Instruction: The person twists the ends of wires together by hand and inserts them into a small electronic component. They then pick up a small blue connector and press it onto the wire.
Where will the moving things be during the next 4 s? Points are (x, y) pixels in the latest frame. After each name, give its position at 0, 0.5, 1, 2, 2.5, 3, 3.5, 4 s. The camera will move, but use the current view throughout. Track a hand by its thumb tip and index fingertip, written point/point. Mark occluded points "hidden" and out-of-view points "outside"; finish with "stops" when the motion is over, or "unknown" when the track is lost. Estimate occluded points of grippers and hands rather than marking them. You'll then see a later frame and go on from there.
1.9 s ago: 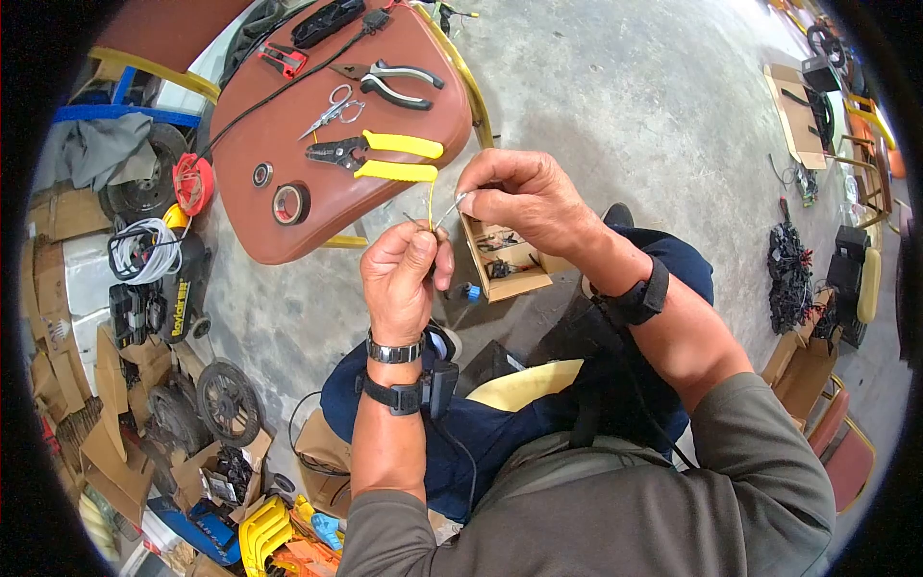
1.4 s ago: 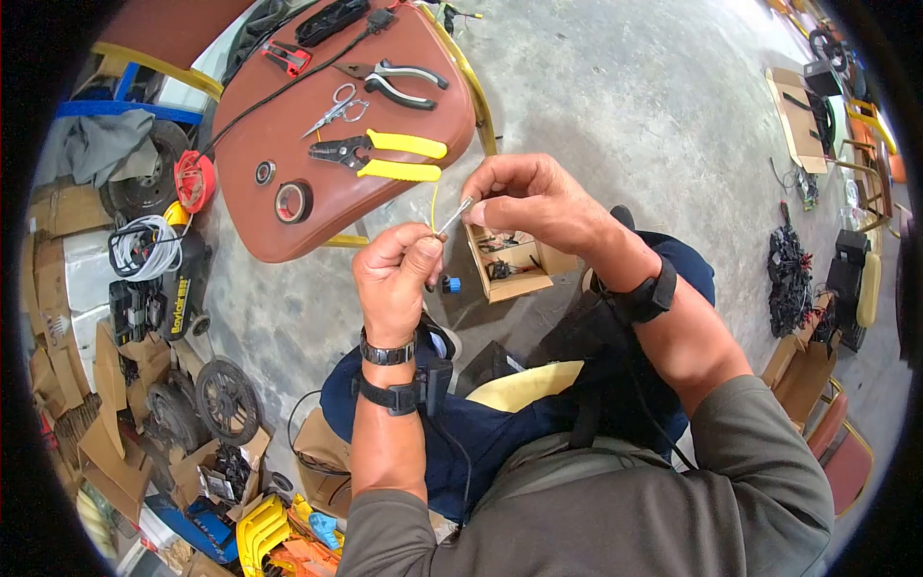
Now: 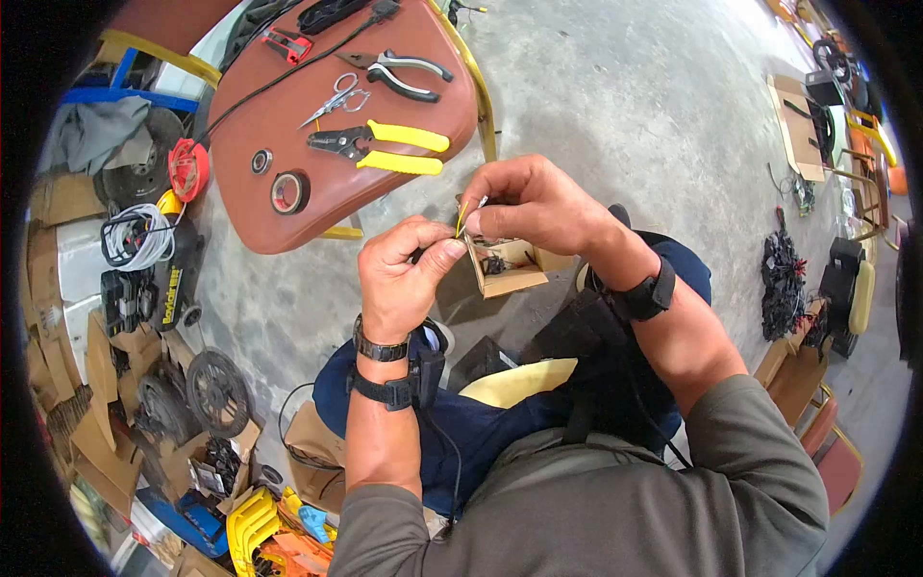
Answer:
short multi-wire cable with blue connector: (457, 235) (440, 213) (437, 209) (446, 214) (452, 229) (458, 232) (446, 227) (437, 213)
left hand: (463, 247)/(455, 242) (432, 217)/(436, 214) (422, 209)/(439, 227) (442, 228)/(440, 222) (447, 240)/(443, 240) (452, 248)/(449, 245) (445, 237)/(445, 232) (432, 221)/(445, 230)
right hand: (475, 223)/(465, 221) (463, 212)/(457, 208) (461, 209)/(459, 202) (465, 212)/(469, 203) (472, 217)/(468, 209) (477, 221)/(471, 213) (464, 214)/(462, 211) (458, 201)/(449, 197)

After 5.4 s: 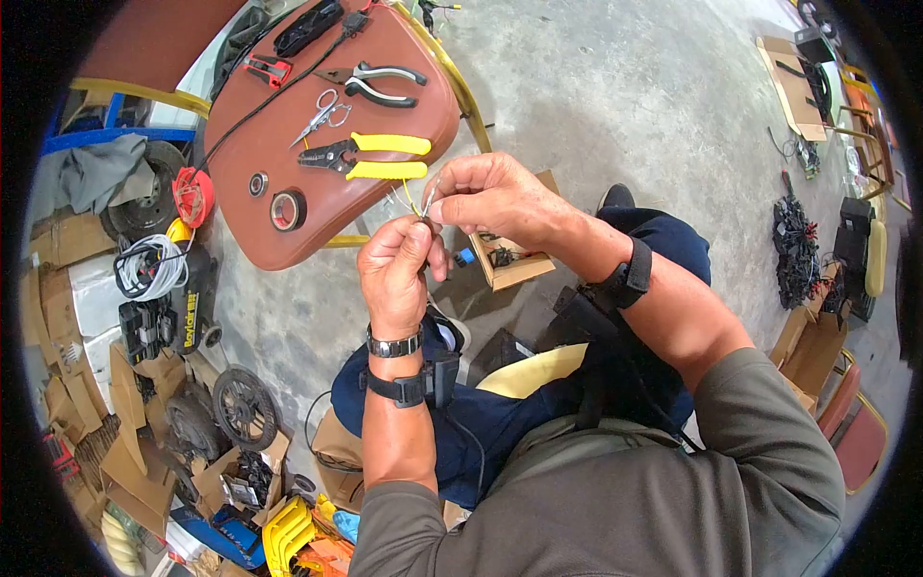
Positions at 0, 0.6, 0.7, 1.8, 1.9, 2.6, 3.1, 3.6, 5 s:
short multi-wire cable with blue connector: (421, 216) (423, 219) (423, 218) (408, 213) (391, 209) (417, 218) (450, 232) (451, 225) (444, 225)
left hand: (418, 226)/(435, 229) (416, 226)/(433, 235) (417, 225)/(433, 235) (402, 220)/(418, 220) (393, 216)/(409, 215) (416, 223)/(422, 223) (453, 242)/(449, 235) (453, 236)/(447, 229) (443, 234)/(435, 232)
right hand: (435, 215)/(431, 215) (437, 213)/(432, 215) (437, 213)/(432, 215) (446, 211)/(445, 215) (455, 215)/(452, 216) (511, 218)/(511, 210) (463, 199)/(461, 202) stops

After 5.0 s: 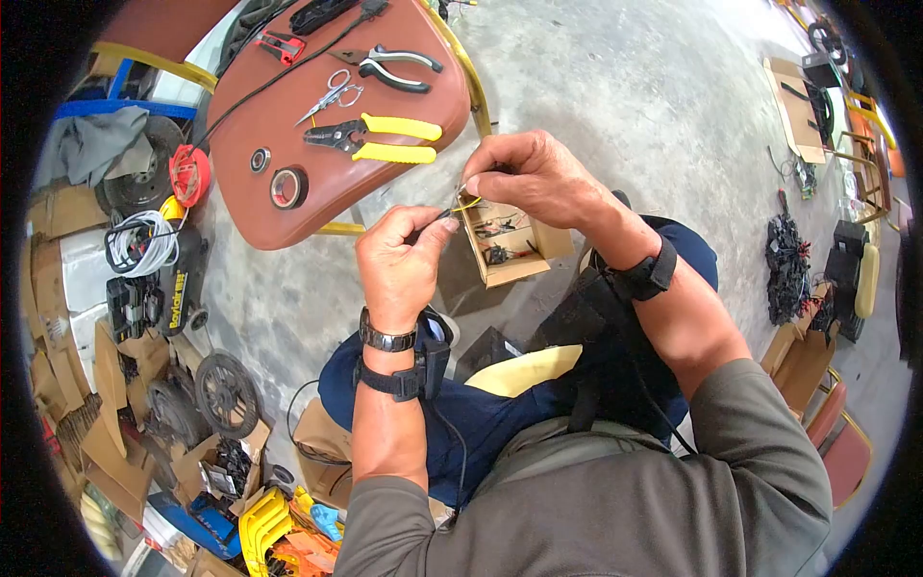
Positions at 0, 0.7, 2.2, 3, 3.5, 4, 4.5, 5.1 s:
short multi-wire cable with blue connector: (450, 212) (456, 219) (447, 214) (427, 193) (421, 184) (425, 192) (434, 205) (433, 198)
left hand: (448, 221)/(440, 219) (457, 228)/(448, 225) (452, 223)/(454, 222) (426, 200)/(440, 217) (416, 189)/(435, 200) (419, 200)/(429, 212) (429, 214)/(440, 223) (424, 204)/(442, 211)
right hand: (471, 184)/(469, 189) (472, 188)/(475, 193) (457, 204)/(450, 201) (443, 186)/(436, 191) (436, 174)/(430, 173) (446, 176)/(433, 170) (456, 189)/(444, 186) (465, 186)/(449, 184)

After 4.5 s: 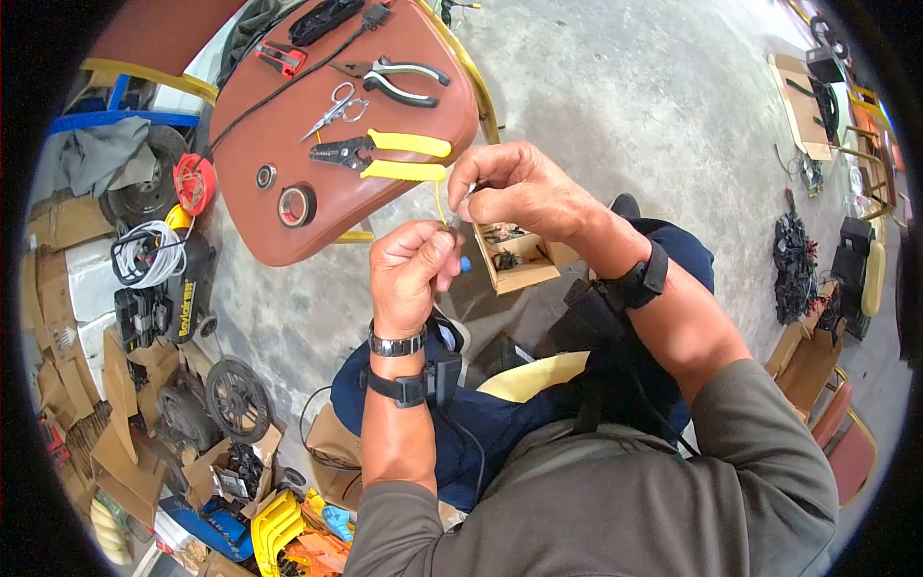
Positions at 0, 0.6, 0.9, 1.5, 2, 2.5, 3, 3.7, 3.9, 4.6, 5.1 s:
short multi-wire cable with blue connector: (446, 226) (445, 220) (444, 217) (432, 213) (433, 216) (439, 222) (424, 214) (445, 220) (443, 222) (437, 220) (445, 223)
left hand: (441, 236)/(452, 243) (436, 225)/(454, 230) (435, 222)/(452, 227) (429, 218)/(441, 220) (429, 223)/(437, 217) (429, 228)/(444, 243) (419, 220)/(427, 221) (447, 228)/(444, 226) (439, 226)/(443, 228) (433, 225)/(437, 227) (443, 229)/(444, 226)
right hand: (468, 211)/(455, 209) (477, 207)/(461, 206) (476, 204)/(461, 203) (472, 207)/(459, 202) (461, 203)/(456, 201) (461, 199)/(455, 195) (466, 202)/(450, 186) (472, 189)/(471, 199) (475, 194)/(469, 200) (461, 200)/(467, 208) (470, 194)/(482, 218)

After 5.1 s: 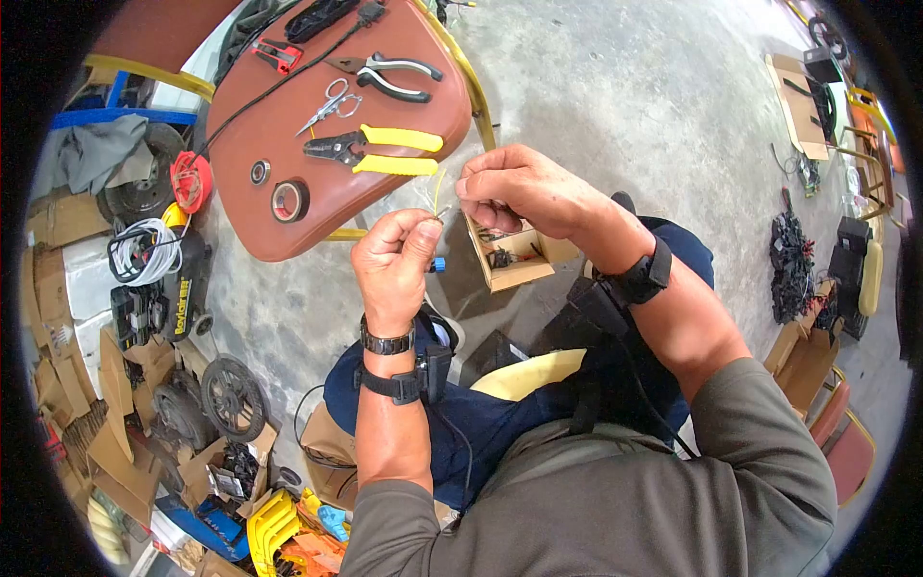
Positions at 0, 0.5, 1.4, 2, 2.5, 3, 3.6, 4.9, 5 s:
short multi-wire cable with blue connector: (436, 216) (418, 215) (430, 213) (425, 210) (434, 215) (431, 211) (411, 219) (447, 225) (450, 225)
left hand: (434, 222)/(435, 220) (404, 222)/(416, 225) (421, 216)/(429, 215) (412, 216)/(429, 217) (421, 218)/(434, 217) (420, 221)/(431, 216) (399, 223)/(417, 220) (452, 229)/(453, 221) (455, 231)/(455, 221)
right hand: (460, 188)/(472, 212) (454, 213)/(459, 205) (461, 219)/(465, 213) (468, 202)/(448, 179) (454, 222)/(453, 217) (457, 204)/(453, 200) (442, 242)/(434, 237) (469, 226)/(463, 220) (469, 226)/(465, 217)

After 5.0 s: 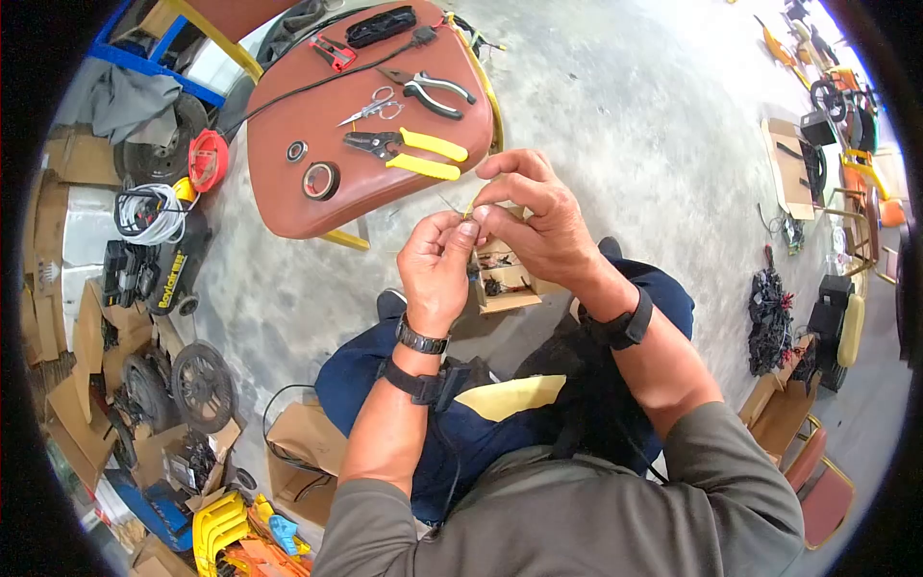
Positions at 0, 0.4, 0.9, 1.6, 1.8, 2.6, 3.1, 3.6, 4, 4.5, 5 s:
right hand: (487, 216)/(485, 208) (495, 200)/(493, 198) (488, 194)/(482, 186) (486, 201)/(484, 191) (491, 205)/(493, 210) (491, 208)/(487, 199) (486, 222)/(495, 236) (501, 199)/(490, 181) (491, 212)/(491, 203) (492, 210)/(498, 207) (489, 202)/(496, 216)

